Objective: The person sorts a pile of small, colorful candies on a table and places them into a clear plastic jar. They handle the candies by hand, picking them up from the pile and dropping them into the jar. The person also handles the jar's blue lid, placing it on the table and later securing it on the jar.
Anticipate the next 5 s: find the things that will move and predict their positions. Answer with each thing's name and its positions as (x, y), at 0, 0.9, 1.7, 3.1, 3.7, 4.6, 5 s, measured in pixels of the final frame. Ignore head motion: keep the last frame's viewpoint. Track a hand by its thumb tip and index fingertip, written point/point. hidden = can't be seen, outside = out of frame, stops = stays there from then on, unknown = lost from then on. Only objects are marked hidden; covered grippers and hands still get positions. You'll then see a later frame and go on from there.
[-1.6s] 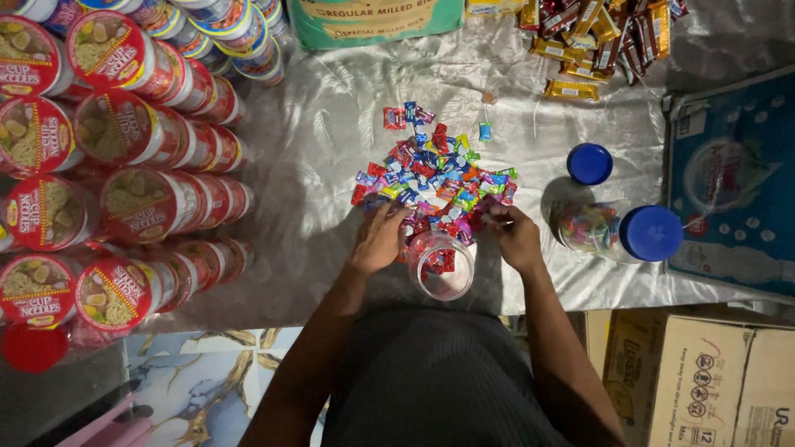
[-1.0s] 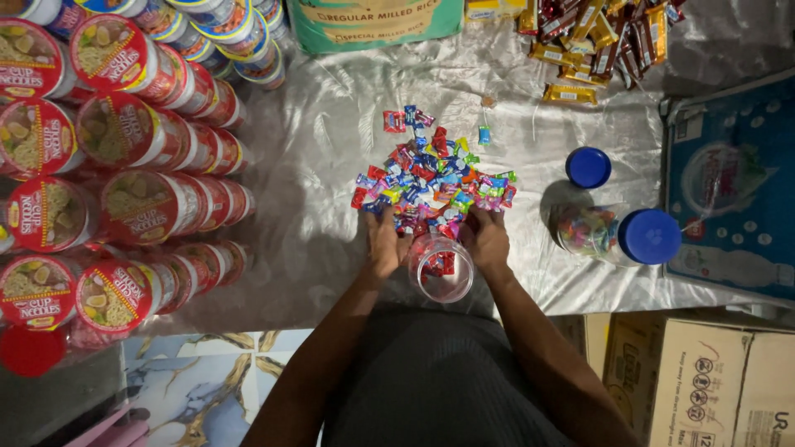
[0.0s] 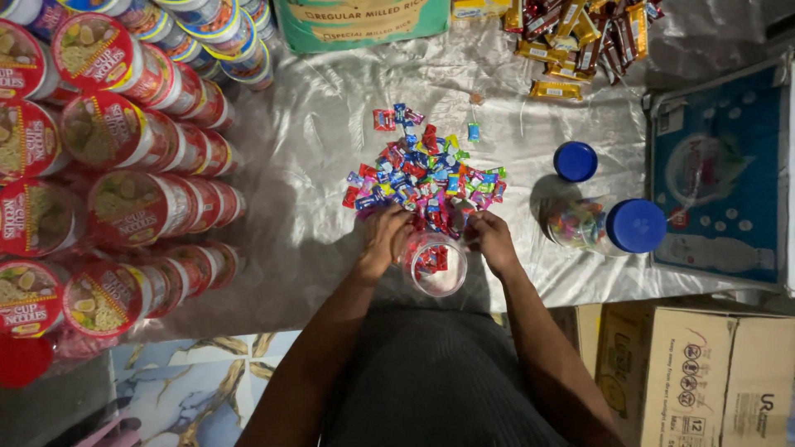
red wrapped candy: (456, 202) (462, 208) (481, 211) (438, 262) hidden hidden hidden
left hand: (414, 230)/(409, 216) (400, 217)/(394, 204) (441, 269)/(445, 262) (395, 229)/(394, 221) (388, 230)/(389, 223) (407, 208)/(416, 190) (417, 214)/(419, 189)
right hand: (475, 219)/(468, 223) (461, 213)/(457, 212) (483, 213)/(480, 212) (448, 279)/(437, 261) (476, 256)/(470, 245) (468, 205)/(469, 189) (447, 205)/(453, 179)

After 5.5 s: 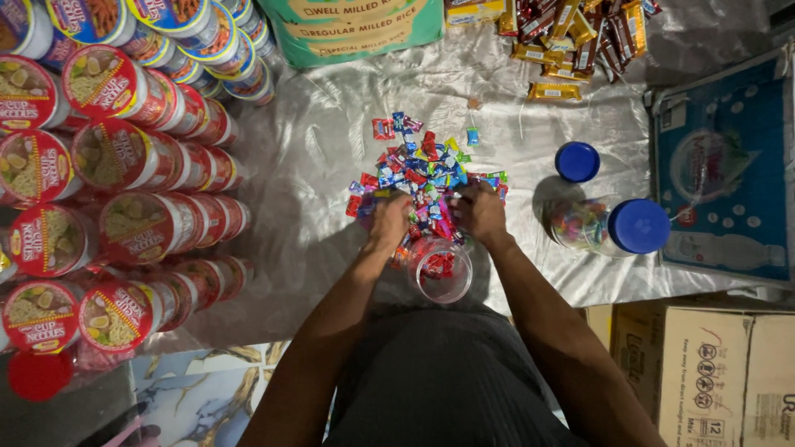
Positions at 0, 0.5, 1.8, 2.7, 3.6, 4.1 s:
red wrapped candy: hidden (405, 199) (441, 258) hidden hidden hidden
red wrapped candy: hidden (472, 198) (490, 217) (454, 262) hidden hidden
left hand: (404, 207)/(412, 198) (415, 204)/(415, 190) (443, 261)/(448, 246) (418, 233)/(419, 222) stops
right hand: (455, 215)/(453, 200) (471, 201)/(474, 196) (487, 226)/(494, 226) (459, 271)/(457, 257) (469, 253)/(472, 241) (500, 224)/(508, 214)

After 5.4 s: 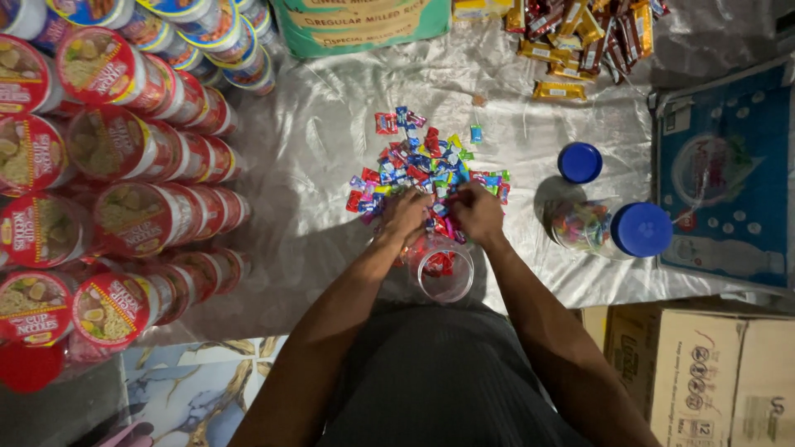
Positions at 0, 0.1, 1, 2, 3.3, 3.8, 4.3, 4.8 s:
left hand: (427, 201)/(431, 196) (427, 206)/(429, 199) (350, 218)/(350, 216) (408, 205)/(405, 198) (447, 245)/(449, 236) (402, 213)/(401, 204) (410, 183)/(415, 171) (418, 174)/(424, 162)
right hand: (453, 204)/(459, 193) (464, 202)/(464, 195) (507, 209)/(508, 209) (488, 193)/(490, 166) (485, 252)/(487, 239) (454, 266)/(451, 250) (463, 175)/(458, 148) (434, 131)/(437, 130)

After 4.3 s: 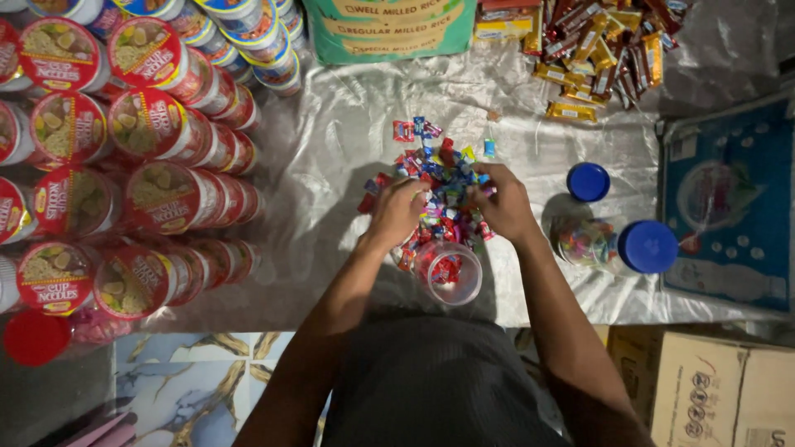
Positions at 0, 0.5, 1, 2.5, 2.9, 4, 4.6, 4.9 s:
clear plastic jar: (448, 271) (448, 271) (448, 271) (448, 271) (448, 271) (450, 246) (448, 234) (448, 234)
left hand: (423, 198)/(429, 186) (428, 189)/(435, 178) (434, 186)/(432, 182) (460, 277)/(466, 266) (447, 264)/(453, 252) (439, 276)/(436, 210) (382, 196)/(388, 174) (390, 166)/(397, 138)
right hand: (475, 193)/(472, 167) (446, 149)/(449, 148) (452, 178)/(451, 154) (496, 235)/(494, 228) (490, 240)/(490, 231) (457, 286)/(458, 217) (481, 199)/(479, 167) (453, 161)/(439, 138)

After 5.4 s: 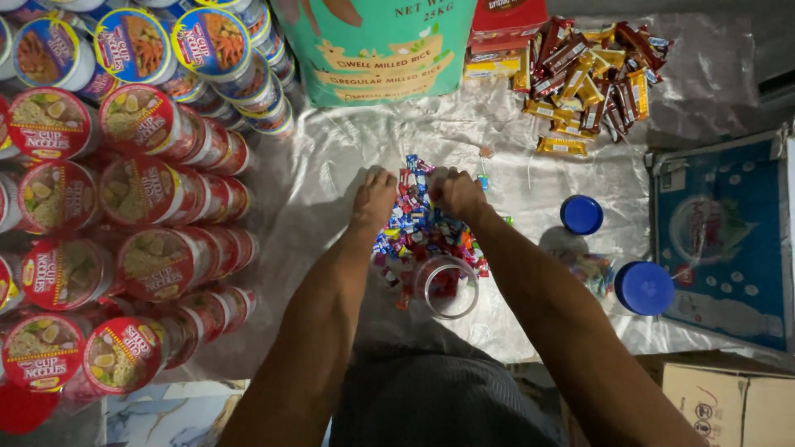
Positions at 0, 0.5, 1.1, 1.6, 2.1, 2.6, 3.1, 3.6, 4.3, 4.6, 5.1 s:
red wrapped candy: (437, 183) (478, 190) (508, 251) (486, 271) (453, 284) hidden hidden hidden hidden hidden hidden
red wrapped candy: (363, 243) (363, 243) (363, 243) (363, 243) (363, 243) (363, 243) (348, 233) (344, 238) (371, 231) (400, 250) (444, 283)
red wrapped candy: (380, 220) (380, 220) (380, 220) (380, 220) (380, 220) (380, 220) hidden hidden (421, 191) (471, 222) (505, 258)
left hand: (386, 196)/(390, 182) (401, 212)/(401, 203) (454, 278)/(458, 268) (442, 271)/(448, 263) (397, 249)/(403, 242) (350, 222)/(350, 209) (357, 243)/(344, 228) (349, 233)/(346, 230) (383, 231)/(377, 222) (409, 251)/(403, 237) (451, 284)/(449, 269)
right hand: (440, 200)/(448, 193) (480, 191)/(478, 188) (505, 248)/(504, 241) (491, 269)/(493, 257) (458, 282)/(454, 265) (431, 201)/(420, 190) (372, 207)/(354, 208) (363, 213)/(361, 217) (415, 199)/(419, 193) (464, 226)/(464, 222) (500, 263)/(504, 255)

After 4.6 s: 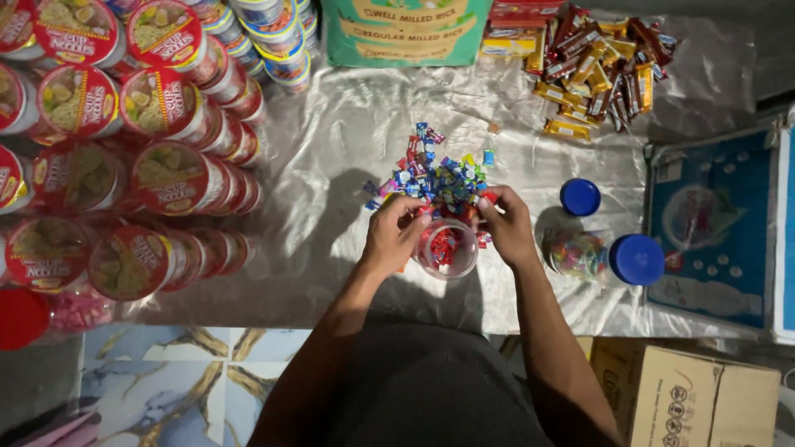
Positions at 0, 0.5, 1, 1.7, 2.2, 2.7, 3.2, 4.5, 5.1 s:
red wrapped candy: (422, 212) (463, 243) (463, 243) hidden hidden hidden hidden hidden hidden
red wrapped candy: (488, 197) (514, 237) (512, 239) (482, 238) (460, 240) hidden hidden hidden hidden
left hand: (427, 219)/(422, 205) (468, 249)/(467, 236) (461, 261)/(466, 253) (435, 228)/(437, 220) (406, 223)/(407, 214) (404, 239)/(405, 228) (412, 265)/(412, 251) (433, 212)/(435, 202) (445, 203)/(451, 194)
right hand: (480, 203)/(479, 199) (509, 243)/(513, 236) (508, 245)/(512, 242) (486, 247)/(493, 240) (467, 249)/(470, 237) (508, 235)/(512, 229) (510, 247)/(511, 233) (491, 233)/(486, 232) (497, 226)/(493, 224)

